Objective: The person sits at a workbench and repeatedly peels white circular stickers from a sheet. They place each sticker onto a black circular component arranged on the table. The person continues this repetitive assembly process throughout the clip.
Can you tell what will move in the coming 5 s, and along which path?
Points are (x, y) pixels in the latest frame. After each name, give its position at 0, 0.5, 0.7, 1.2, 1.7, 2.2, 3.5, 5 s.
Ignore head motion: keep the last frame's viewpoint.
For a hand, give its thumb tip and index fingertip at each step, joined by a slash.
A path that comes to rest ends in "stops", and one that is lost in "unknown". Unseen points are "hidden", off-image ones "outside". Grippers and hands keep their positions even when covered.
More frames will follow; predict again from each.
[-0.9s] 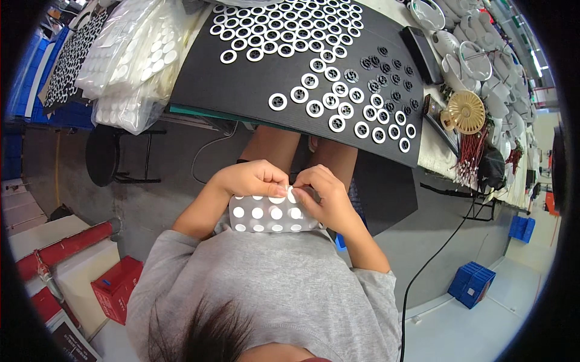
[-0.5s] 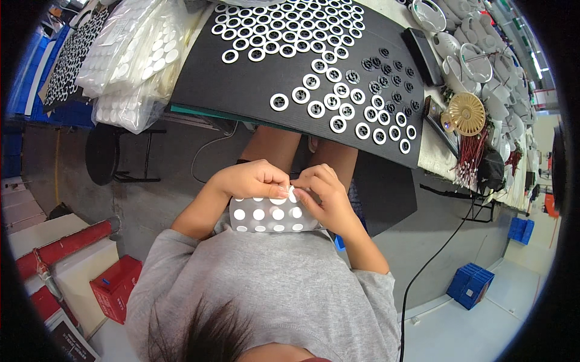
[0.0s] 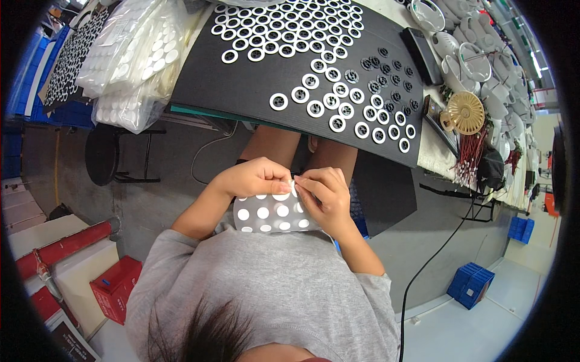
translucent sheet of white stickers: (274, 211) (274, 206) (277, 195) (279, 193) (279, 193) (275, 195) (274, 202) (281, 186)
white ring sticker: (294, 189) (300, 188) (312, 178) (355, 76) stops
left hand: (289, 190)/(284, 196) (288, 185)/(280, 191) (282, 175)/(277, 181) (279, 177)/(276, 182) (279, 182)/(278, 181) (284, 194)/(284, 183) (287, 198)/(288, 188) (275, 180)/(276, 176)
right hand: (298, 188)/(300, 181) (305, 186)/(310, 181) (322, 173)/(327, 169) (364, 74)/(368, 76) (362, 73)/(366, 73) (300, 178)/(298, 163) (298, 189)/(298, 181) (398, 104)/(398, 103)

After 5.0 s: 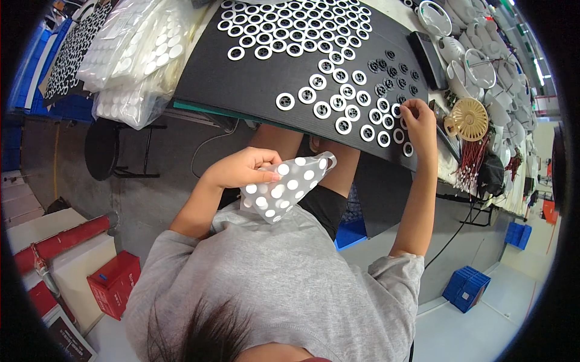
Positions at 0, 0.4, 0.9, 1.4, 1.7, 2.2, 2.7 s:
translucent sheet of white stickers: (285, 186) (285, 187) (285, 188) (285, 188) (281, 186) (287, 184) (301, 186)
left hand: (279, 180)/(279, 176) (279, 180)/(280, 177) (279, 182)/(281, 177) (279, 181)/(281, 178) (273, 186)/(276, 179) (274, 184)/(283, 177) (283, 169)/(294, 156)
right hand: (403, 108)/(403, 107) (404, 108)/(405, 104) (398, 110)/(399, 101) (400, 112)/(402, 103) (406, 118)/(408, 109) (361, 169)/(369, 140) (333, 189)/(333, 183)

